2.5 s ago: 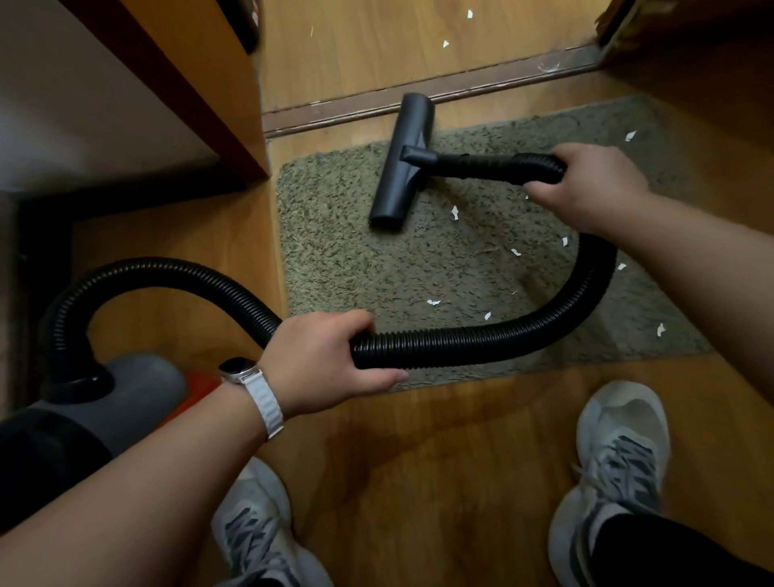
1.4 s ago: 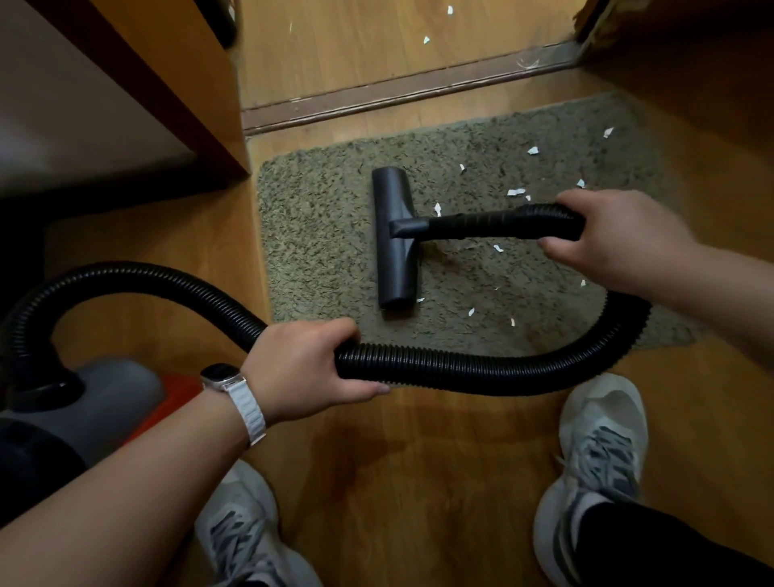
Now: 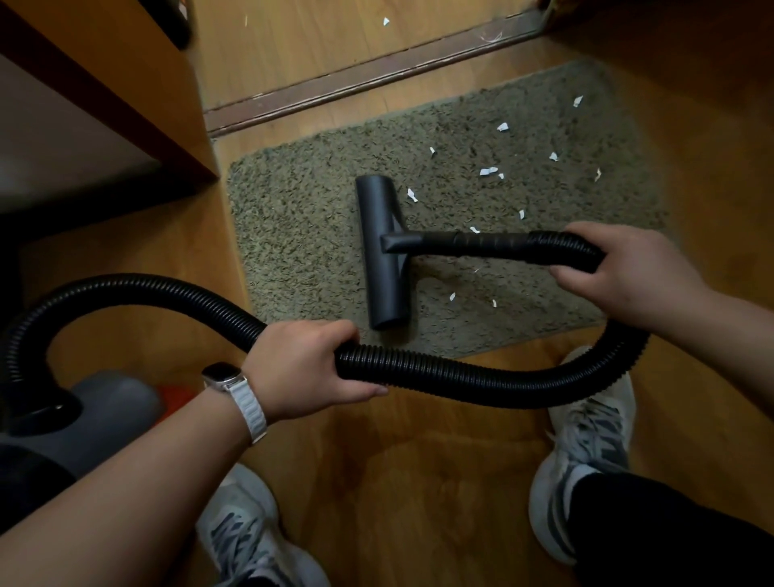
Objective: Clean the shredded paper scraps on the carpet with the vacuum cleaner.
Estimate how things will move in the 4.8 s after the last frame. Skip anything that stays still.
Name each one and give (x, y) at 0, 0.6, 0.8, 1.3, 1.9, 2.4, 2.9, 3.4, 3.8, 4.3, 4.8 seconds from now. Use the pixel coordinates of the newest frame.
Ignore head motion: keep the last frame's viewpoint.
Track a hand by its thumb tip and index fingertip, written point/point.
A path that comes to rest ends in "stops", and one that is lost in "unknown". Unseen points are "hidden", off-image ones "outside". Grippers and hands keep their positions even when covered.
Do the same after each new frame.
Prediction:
black vacuum hose with floor nozzle: (466, 382) (460, 359) (459, 357) (453, 332) (458, 353) (470, 385) (525, 375) (514, 398) (521, 375) (512, 379) (513, 381)
left hand: (390, 384)/(349, 353) (385, 366)/(345, 337) (387, 369)/(348, 341) (390, 348)/(350, 329) (391, 359)/(354, 335) (400, 376)/(364, 345) (449, 369)/(400, 343) (450, 383)/(401, 353) (455, 372)/(405, 343) (446, 376)/(398, 346) (448, 371)/(401, 342)
right hand: (551, 269)/(553, 249) (524, 232)/(531, 218) (540, 230)/(549, 215) (535, 189)/(550, 181) (551, 232)/(563, 212) (560, 295)/(561, 266) (658, 310)/(654, 283) (610, 319)/(611, 290) (651, 278)/(663, 263) (615, 276)/(618, 256) (611, 284)/(618, 257)

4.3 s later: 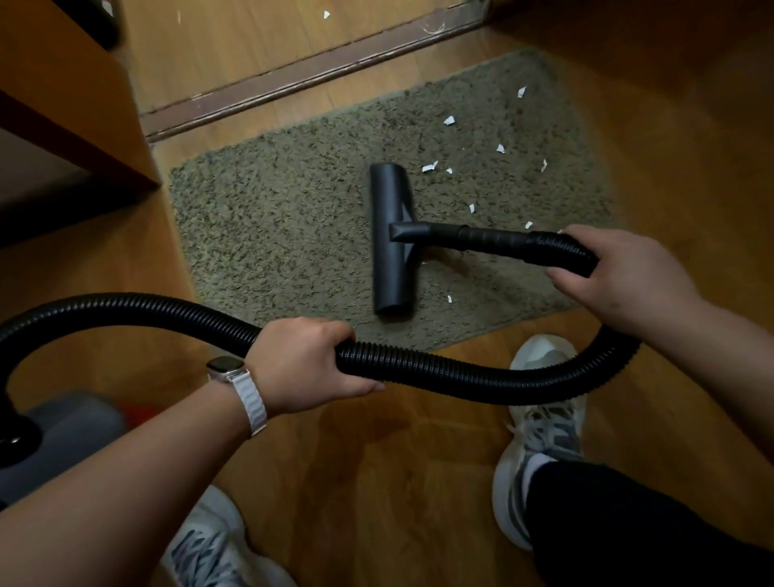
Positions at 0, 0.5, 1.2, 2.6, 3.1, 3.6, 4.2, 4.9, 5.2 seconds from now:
black vacuum hose with floor nozzle: (453, 378) (455, 379) (464, 334) (494, 265) (508, 279) (523, 327) (525, 358) (530, 374) (558, 367)
left hand: (385, 380)/(343, 352) (387, 376)/(344, 348) (398, 344)/(349, 327) (444, 264)/(391, 254) (457, 273)/(410, 254) (463, 319)/(421, 293) (464, 350)/(425, 321) (473, 367)/(433, 336) (501, 359)/(455, 330)
right hand: (550, 269)/(553, 249) (546, 277)/(553, 250) (565, 210)/(576, 196) (585, 151)/(602, 145) (614, 192)/(625, 189) (649, 264)/(658, 259) (628, 283)/(627, 267) (644, 312)/(642, 287) (725, 306)/(730, 300)

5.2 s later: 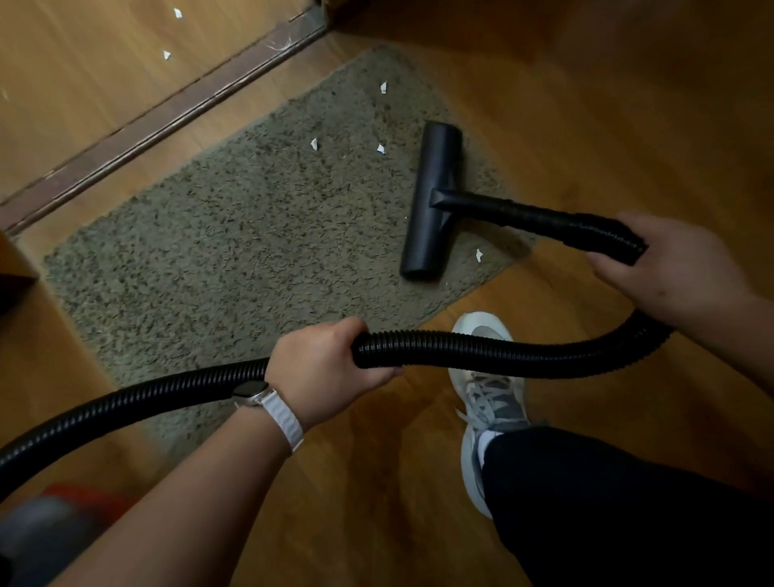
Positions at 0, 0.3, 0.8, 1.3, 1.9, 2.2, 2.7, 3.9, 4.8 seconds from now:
black vacuum hose with floor nozzle: (466, 352) (466, 348) (495, 360) (502, 353) (494, 349) (510, 357) (501, 375) (504, 374) (491, 375)
left hand: (406, 365)/(363, 346) (416, 355)/(374, 339) (434, 367)/(396, 347) (446, 353)/(406, 330) (448, 347)/(410, 323) (460, 356)/(421, 333) (456, 357)/(413, 334) (455, 363)/(414, 337) (448, 364)/(411, 338)
right hand: (592, 251)/(597, 244) (568, 250)/(569, 243) (612, 275)/(617, 260) (622, 275)/(626, 269) (598, 266)/(602, 262) (652, 301)/(656, 287) (624, 356)/(650, 359) (647, 332)/(661, 317) (600, 354)/(614, 347)

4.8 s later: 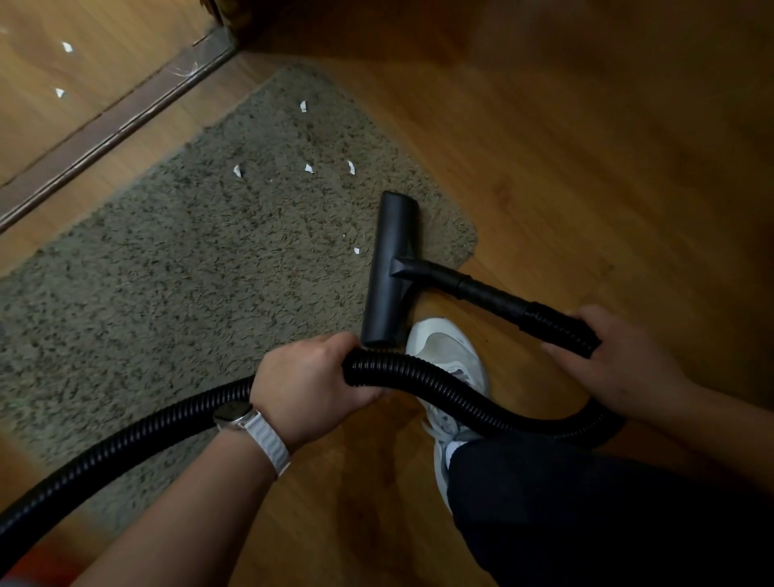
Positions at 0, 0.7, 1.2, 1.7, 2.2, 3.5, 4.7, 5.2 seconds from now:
black vacuum hose with floor nozzle: (441, 387) (455, 384) (426, 381) (442, 385) (432, 395) (431, 373) (389, 342) (384, 336)
left hand: (394, 385)/(355, 362) (397, 383)/(357, 366) (381, 377)/(343, 357) (390, 387)/(347, 370) (380, 395)/(342, 377) (383, 385)/(335, 367) (345, 367)/(300, 357) (340, 364)/(296, 352)
right hand: (546, 348)/(558, 338) (576, 315)/(582, 294) (516, 312)/(528, 288) (558, 308)/(561, 286) (535, 316)/(538, 299) (538, 257)/(543, 237) (433, 197)/(435, 181) (435, 182)/(439, 171)

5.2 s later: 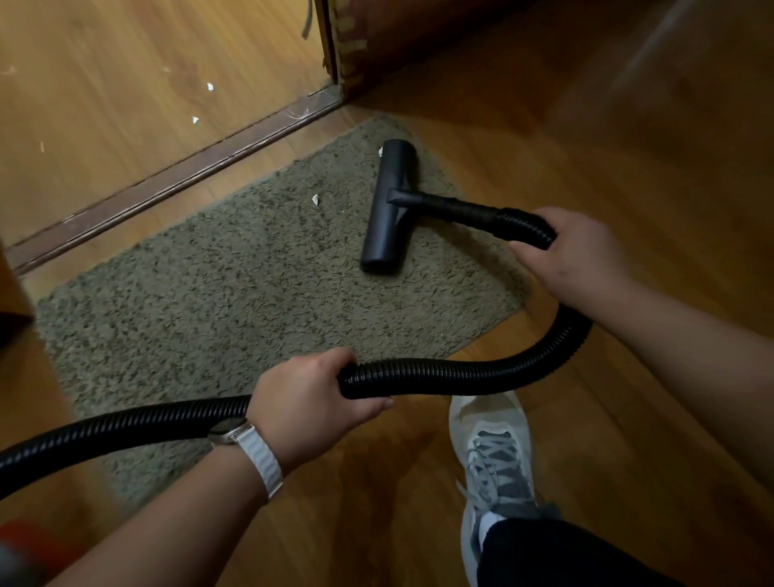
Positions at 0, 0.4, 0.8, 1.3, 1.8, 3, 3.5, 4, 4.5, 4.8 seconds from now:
black vacuum hose with floor nozzle: (441, 376) (463, 389) (448, 376) (434, 367) (401, 352) (377, 353) (360, 301) (384, 336) (361, 300) (367, 317)
left hand: (397, 395)/(353, 375) (406, 402)/(363, 380) (398, 395)/(355, 373) (385, 388)/(340, 372) (351, 371)/(306, 358) (314, 376)/(280, 361) (295, 324)/(259, 327) (310, 350)/(280, 335) (294, 331)/(265, 327) (305, 347)/(275, 340)
right hand: (514, 237)/(518, 228) (576, 265)/(583, 257) (552, 258)/(559, 242) (520, 227)/(524, 214) (475, 199)/(480, 187) (451, 199)/(458, 191) (439, 161)/(456, 158) (495, 214)/(505, 214) (441, 141)/(459, 142) (441, 163)/(458, 163)

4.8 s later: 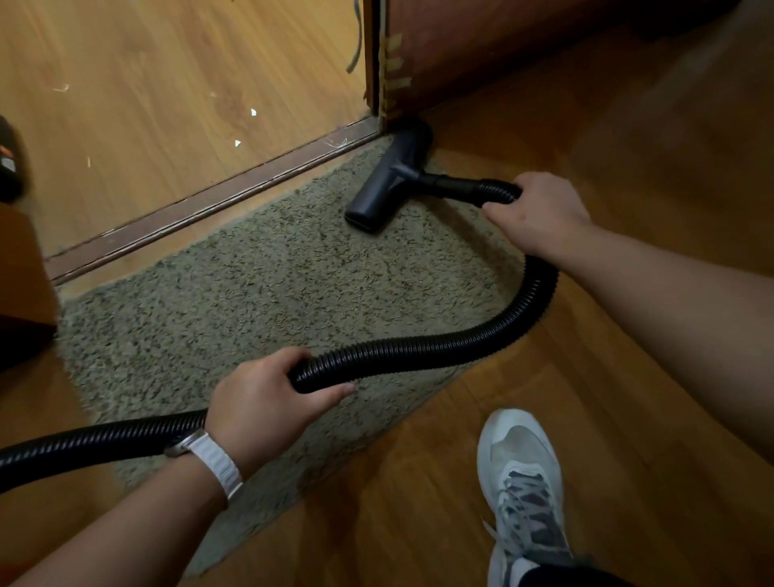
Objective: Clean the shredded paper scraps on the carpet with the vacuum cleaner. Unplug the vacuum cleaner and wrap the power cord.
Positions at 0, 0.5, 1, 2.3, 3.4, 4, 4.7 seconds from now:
black vacuum hose with floor nozzle: (411, 353) (424, 395) (410, 352) (427, 364) (430, 408) (401, 451) (231, 529)
left hand: (354, 383)/(319, 372) (368, 418)/(327, 388) (357, 389)/(321, 374) (364, 393)/(327, 372) (372, 429)/(334, 410) (353, 457)/(321, 431) outside/(132, 536)
right hand: (489, 204)/(504, 203) (496, 250)/(501, 245) (498, 189)/(519, 190) (540, 213)/(557, 222) (511, 270)/(516, 262) (468, 340)/(473, 321) (366, 419)/(358, 361)

